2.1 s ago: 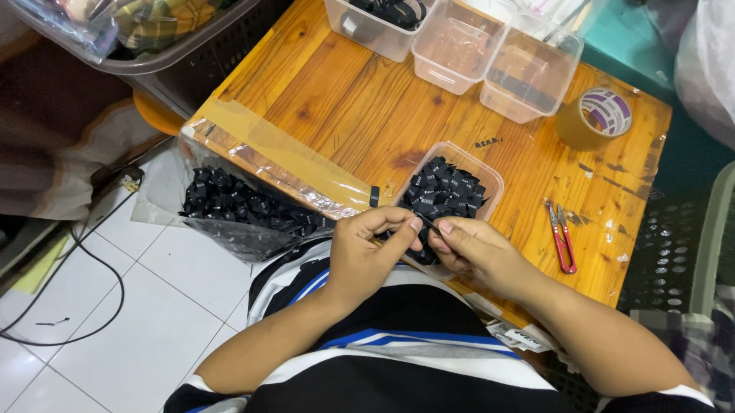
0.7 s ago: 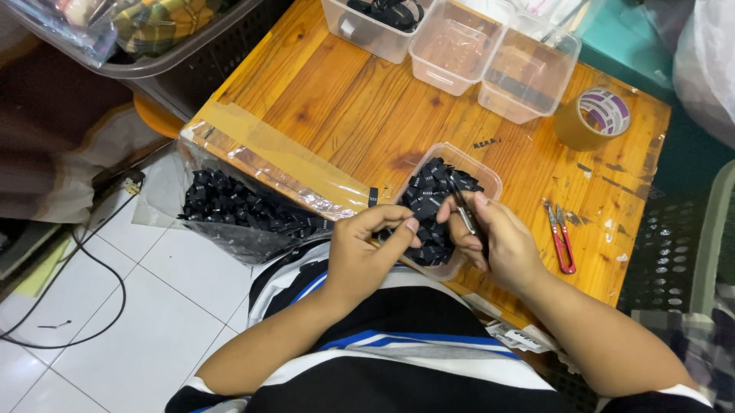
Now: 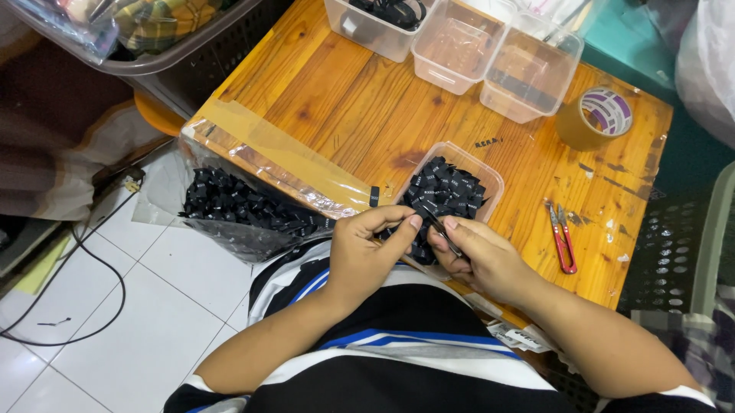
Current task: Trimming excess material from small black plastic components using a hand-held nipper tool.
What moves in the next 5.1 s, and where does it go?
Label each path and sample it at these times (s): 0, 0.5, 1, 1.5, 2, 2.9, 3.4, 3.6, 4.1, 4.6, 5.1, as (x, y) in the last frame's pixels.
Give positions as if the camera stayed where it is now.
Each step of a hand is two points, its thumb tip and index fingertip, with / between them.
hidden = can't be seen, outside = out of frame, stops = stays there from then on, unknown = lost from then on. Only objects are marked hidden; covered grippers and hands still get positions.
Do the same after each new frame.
black thread nippers: (442, 232) (439, 229) (437, 229) (457, 214) (468, 222) (437, 229) (439, 231) (437, 230) (435, 228) (460, 214) (481, 201)
black printed label ribbon: (423, 215) (423, 215) (422, 217) (430, 231) (424, 213) (422, 219) (421, 219) (421, 219) (422, 221) (433, 234) (441, 221)
left hand: (419, 222)/(422, 217) (421, 222)/(424, 218) (422, 224)/(425, 220) (431, 232)/(434, 227) (418, 220)/(420, 218) (420, 224)/(426, 225) (419, 222)/(425, 223) (419, 222)/(425, 223) (420, 225)/(426, 227) (433, 234)/(434, 226) (428, 233)/(432, 227)
right hand: (445, 217)/(436, 253) (443, 214)/(439, 252) (442, 216)/(443, 253) (428, 228)/(429, 223) (476, 198)/(441, 218) (443, 220)/(439, 255) (441, 220)/(441, 254) (440, 220)/(442, 254) (441, 218)/(442, 255) (431, 224)/(430, 219) (456, 208)/(453, 208)

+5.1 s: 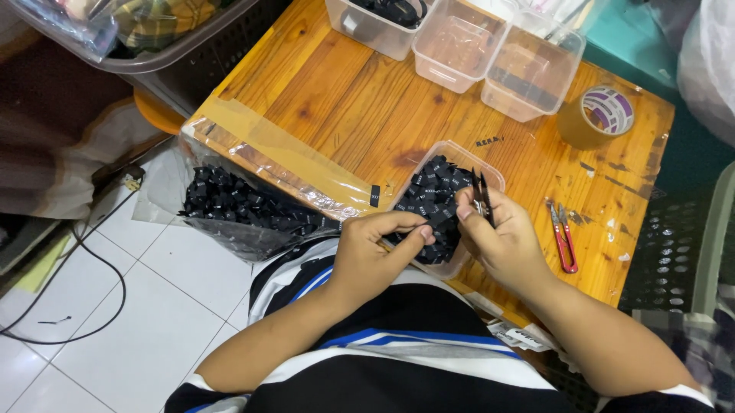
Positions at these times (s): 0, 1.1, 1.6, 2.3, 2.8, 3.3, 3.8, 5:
black thread nippers: (482, 200) (440, 229) (436, 228) (434, 228) (455, 218) (478, 208) (485, 213) (458, 227)
black printed label ribbon: (442, 220) (421, 218) (420, 219) (420, 220) (416, 218) (439, 229) (441, 233) (417, 208)
left hand: (429, 232)/(433, 226) (422, 222)/(421, 210) (424, 225)/(420, 212) (428, 228)/(420, 215) (430, 234)/(421, 205) (434, 237)/(436, 229) (432, 244)/(436, 242) (409, 217)/(409, 213)
right hand: (457, 208)/(454, 207) (447, 219)/(440, 256) (443, 217)/(442, 255) (441, 219)/(446, 257) (463, 208)/(436, 230) (450, 222)/(447, 223) (453, 226)/(451, 234) (465, 209)/(435, 243)

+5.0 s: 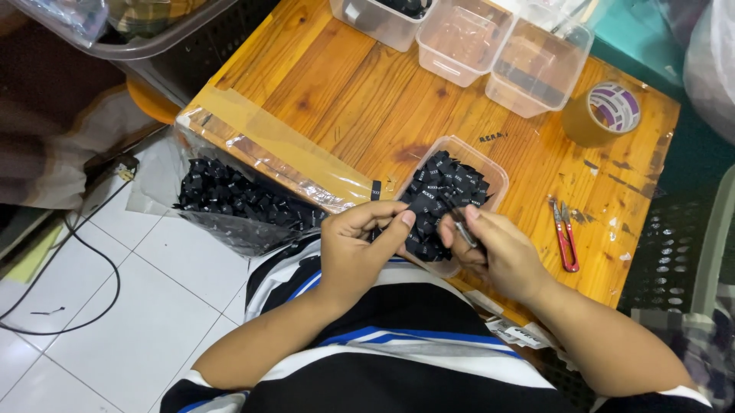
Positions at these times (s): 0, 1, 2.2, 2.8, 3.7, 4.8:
black thread nippers: (462, 226) (440, 225) (466, 215) (489, 198) (442, 230) (457, 229)
black printed label ribbon: (421, 206) (429, 214) (427, 213) (445, 220) (427, 218) (430, 213)
left hand: (412, 216)/(413, 211) (423, 221)/(426, 213) (420, 219)/(423, 216) (430, 230)/(433, 226) (425, 218)/(430, 222) (422, 220)/(432, 222)
right hand: (469, 208)/(438, 241) (446, 213)/(444, 255) (472, 204)/(456, 239) (458, 212)/(455, 209) (448, 221)/(444, 259) (463, 213)/(443, 236)

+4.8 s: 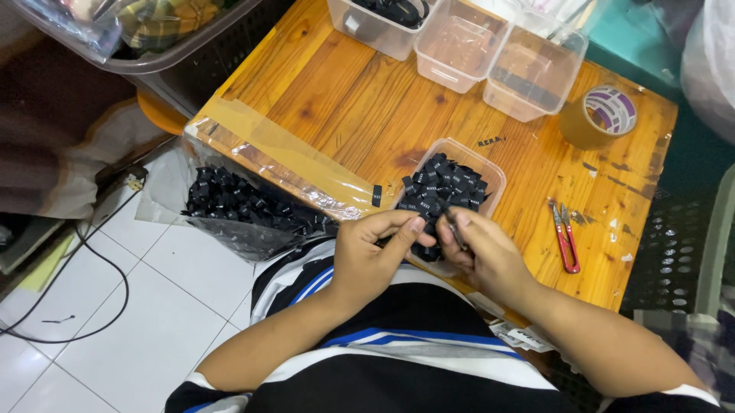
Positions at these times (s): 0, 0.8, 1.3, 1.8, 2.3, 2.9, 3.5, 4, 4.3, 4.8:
black thread nippers: (455, 231) (479, 207) (443, 232) (436, 228) (435, 228) (435, 228) (435, 228) (436, 232) (435, 231) (460, 217)
black printed label ribbon: (427, 215) (432, 212) (424, 212) (425, 216) (424, 217) (423, 218) (422, 218) (422, 219) (423, 222) (433, 233)
right hand: (460, 214)/(442, 237) (488, 193)/(454, 200) (452, 220)/(435, 251) (445, 220)/(437, 254) (442, 221)/(435, 255) (440, 222)/(435, 258) (441, 221)/(436, 257) (441, 223)/(441, 256) (440, 222)/(439, 256) (449, 220)/(438, 228)

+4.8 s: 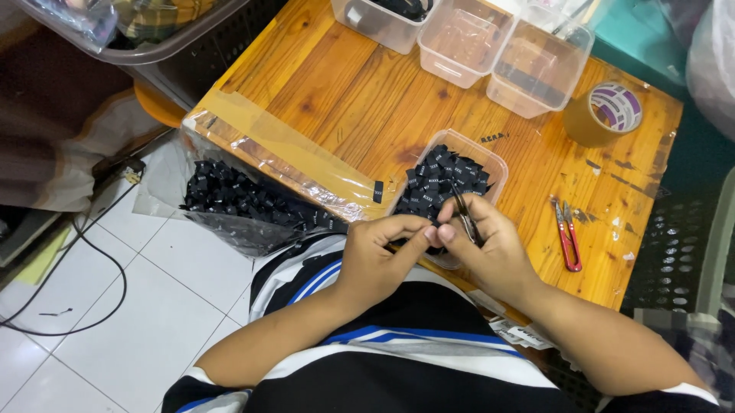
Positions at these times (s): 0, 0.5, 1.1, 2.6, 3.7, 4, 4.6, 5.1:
black thread nippers: (464, 215) (491, 204) (472, 219) (442, 224) (454, 226) (447, 229) stops
black printed label ribbon: (436, 231) (449, 221) (423, 204) (428, 215) (421, 203) (426, 212) stops
left hand: (433, 228)/(440, 229) (432, 228)/(437, 228) (416, 214)/(419, 210) (423, 220)/(429, 216) (415, 211)/(418, 212) (426, 220)/(428, 219) stops
right hand: (452, 218)/(441, 225) (463, 207)/(462, 205) (483, 203)/(448, 221) (447, 216)/(440, 254) (459, 211)/(437, 241) (450, 216)/(438, 251) (446, 215)/(443, 255) (447, 216)/(444, 254)

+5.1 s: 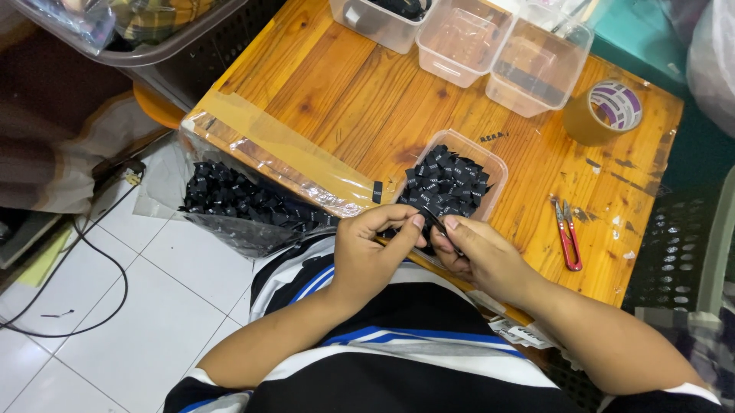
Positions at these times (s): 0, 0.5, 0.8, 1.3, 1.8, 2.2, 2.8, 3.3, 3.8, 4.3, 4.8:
black thread nippers: (441, 228) (440, 226) (438, 226) (468, 218) (481, 193) (451, 229) (438, 226) (437, 227) (464, 215) (493, 197) (453, 225)
black printed label ribbon: (425, 215) (423, 215) (425, 217) (436, 231) (435, 212) (419, 202) (425, 216) (425, 218) (433, 228) (448, 217) (419, 200)
left hand: (423, 218)/(425, 216) (420, 220)/(426, 217) (424, 224)/(429, 223) (433, 234)/(439, 233) (424, 222)/(427, 219) (413, 212)/(417, 211) (424, 224)/(429, 221) (421, 223)/(428, 221) (430, 225)/(437, 224) (435, 232)/(438, 229) (415, 209)/(419, 207)
right hand: (446, 216)/(443, 254) (443, 215)/(447, 255) (445, 216)/(450, 255) (436, 231)/(433, 219) (481, 199)/(459, 210) (455, 216)/(447, 251) (446, 221)/(446, 260) (446, 218)/(446, 259) (434, 227)/(434, 216) (465, 207)/(464, 206) (459, 212)/(438, 239)

